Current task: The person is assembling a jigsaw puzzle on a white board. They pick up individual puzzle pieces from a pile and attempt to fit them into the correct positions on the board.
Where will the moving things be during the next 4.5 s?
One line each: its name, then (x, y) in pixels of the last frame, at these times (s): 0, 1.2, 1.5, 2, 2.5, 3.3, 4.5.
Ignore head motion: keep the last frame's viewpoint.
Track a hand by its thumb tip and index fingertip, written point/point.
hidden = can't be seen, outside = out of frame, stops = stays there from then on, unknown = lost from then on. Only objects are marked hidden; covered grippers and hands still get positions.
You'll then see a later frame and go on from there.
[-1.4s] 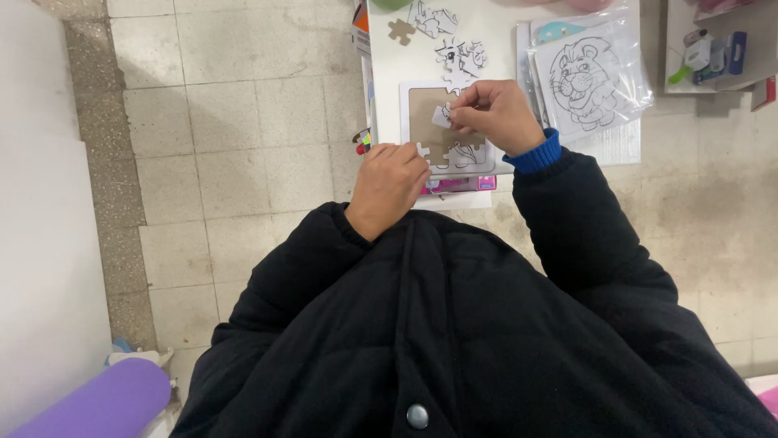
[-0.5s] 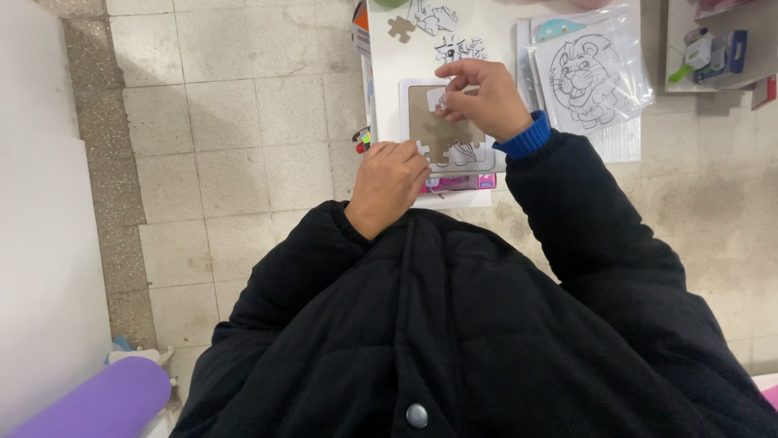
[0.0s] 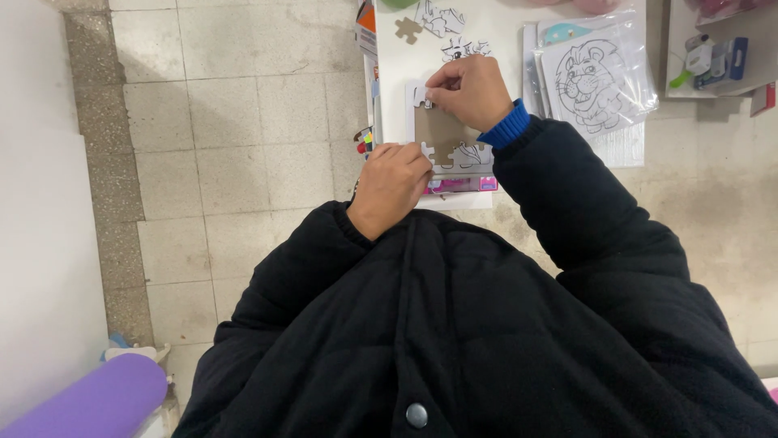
white corner puzzle piece: (423, 96) (427, 92) (427, 93) (421, 114) stops
white puzzle piece with brown back: (407, 29) (407, 29) (407, 29) (407, 29) (426, 69) (433, 162) (435, 161)
left hand: (429, 176)/(425, 173) (429, 173)/(426, 169) (429, 176)/(426, 169) (436, 180)/(431, 177) (424, 164)/(427, 145) (420, 155)/(423, 153) (412, 179)/(417, 170)
right hand: (430, 92)/(432, 88) (428, 101)/(425, 94) (432, 104)/(429, 92) (419, 72)/(412, 55) (417, 86)/(425, 74) (464, 141)/(471, 109) (450, 150)/(444, 142)

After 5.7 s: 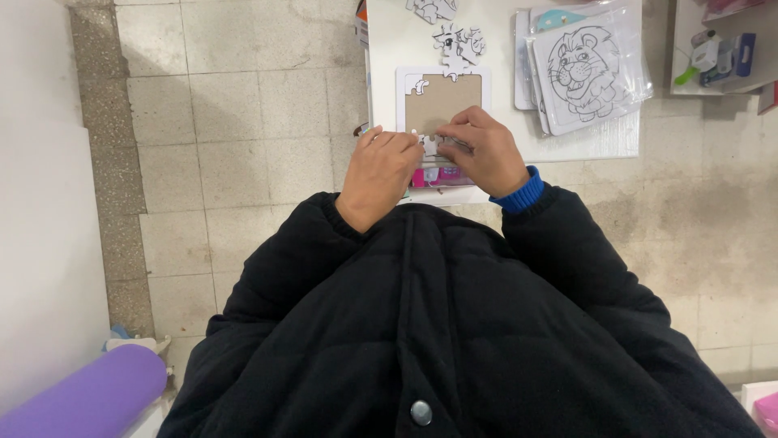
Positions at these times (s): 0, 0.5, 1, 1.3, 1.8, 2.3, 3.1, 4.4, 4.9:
right hand: (441, 153)/(440, 130) (439, 150)/(438, 128) (443, 147)/(435, 134) (454, 149)/(434, 136) (442, 172)/(434, 150) (447, 182)/(440, 158) (449, 149)/(442, 111) (454, 149)/(433, 134) (472, 140)/(464, 112)

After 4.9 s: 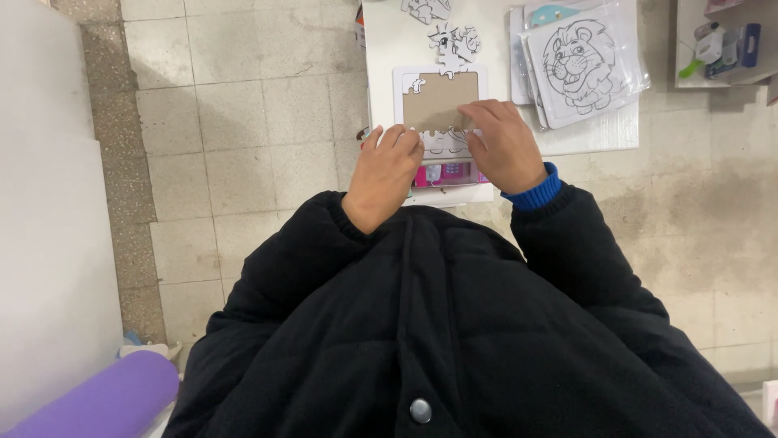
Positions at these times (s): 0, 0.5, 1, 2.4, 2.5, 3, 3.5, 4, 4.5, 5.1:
white puzzle piece with brown back: (433, 141) (433, 141) (432, 141) (437, 34) (427, 47) stops
white puzzle piece with line drawing: (435, 8) (435, 8) (435, 8) (435, 8) (435, 8) (435, 8) (429, 29) (447, 51) (457, 120) (434, 138)
left hand: (410, 161)/(417, 143) (408, 162)/(416, 145) (410, 162)/(415, 152) (424, 161)/(425, 150) (421, 169)/(427, 156) (426, 172)/(431, 162) (427, 177)/(429, 167) (426, 175)/(429, 164) (422, 165)/(425, 153) (417, 175)/(419, 161)
right hand: (472, 137)/(463, 108) (481, 141)/(456, 120) (438, 148)/(428, 114) (469, 50)/(462, 40) (470, 52)/(464, 29) (459, 55)/(472, 40) (441, 56)/(452, 29) (474, 68)/(477, 60) (471, 134)/(463, 130) (441, 142)/(434, 127)

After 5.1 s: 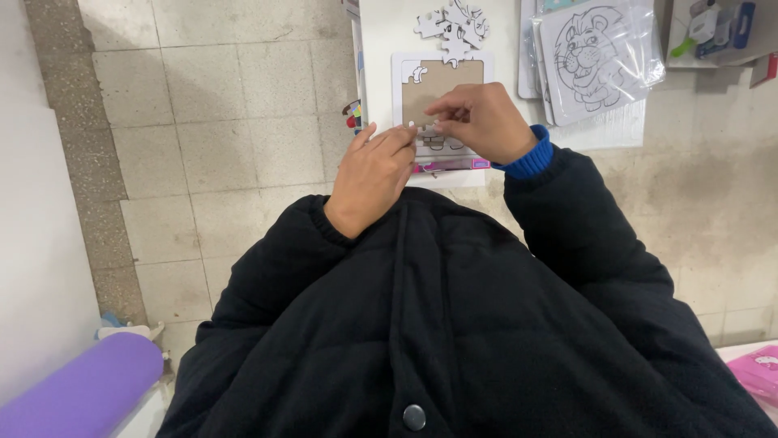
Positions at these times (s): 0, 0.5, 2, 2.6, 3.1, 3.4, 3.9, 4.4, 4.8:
left hand: (410, 165)/(412, 150) (410, 164)/(412, 151) (404, 160)/(417, 130) stops
right hand: (436, 128)/(428, 111) (432, 131)/(428, 121) (440, 161)/(440, 143) (444, 141)/(445, 100) (446, 152)/(447, 94) (452, 151)/(451, 95) (477, 136)/(467, 89) (475, 136)/(460, 96) (469, 139)/(456, 108)

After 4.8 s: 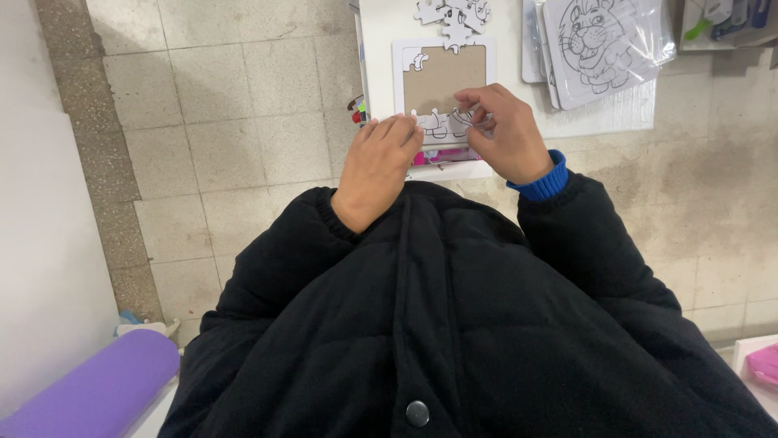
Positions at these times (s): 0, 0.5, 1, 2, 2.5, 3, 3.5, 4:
white puzzle piece with brown back: (429, 11) (429, 11) (429, 11) (429, 11) (429, 11) (429, 11) (432, 27) (447, 88)
white puzzle piece with line drawing: (432, 123) (432, 123) (432, 123) (431, 125) (470, 82) outside stops
left hand: (407, 152)/(419, 128) (402, 152)/(415, 130) (404, 152)/(417, 134) (404, 152)/(416, 133) (403, 151)/(417, 128) (411, 150)/(412, 148) (416, 151)/(426, 138) (416, 147)/(419, 142)
right hand: (472, 130)/(458, 98) (447, 138)/(450, 106) (448, 133)/(452, 106) (435, 132)/(430, 95) (485, 83)/(484, 46) (461, 19)/outside (436, 50)/(431, 33) (459, 89)/(453, 64)

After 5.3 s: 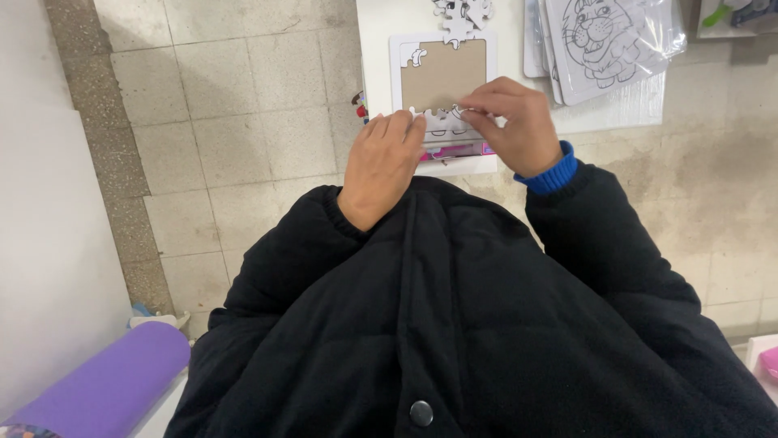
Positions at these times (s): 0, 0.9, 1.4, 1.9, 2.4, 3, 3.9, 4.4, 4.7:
white puzzle piece with brown back: (438, 119) (439, 124) (444, 115) (433, 118) outside hidden hidden hidden hidden
white puzzle piece with few lines: outside outside outside outside outside outside (462, 107) (443, 115) (442, 118)
left hand: (422, 152)/(421, 117) (417, 147)/(429, 121) (426, 140)/(438, 109) (416, 132)/(419, 113) (415, 138)/(426, 122) (422, 142)/(428, 130) (412, 139)/(424, 120) stops
right hand: (465, 117)/(461, 101) (447, 152)/(440, 135) (448, 137)/(446, 121) (431, 129)/(439, 110) outside outside (468, 106)/(461, 97) (450, 111)/(446, 100) (446, 111)/(439, 105)

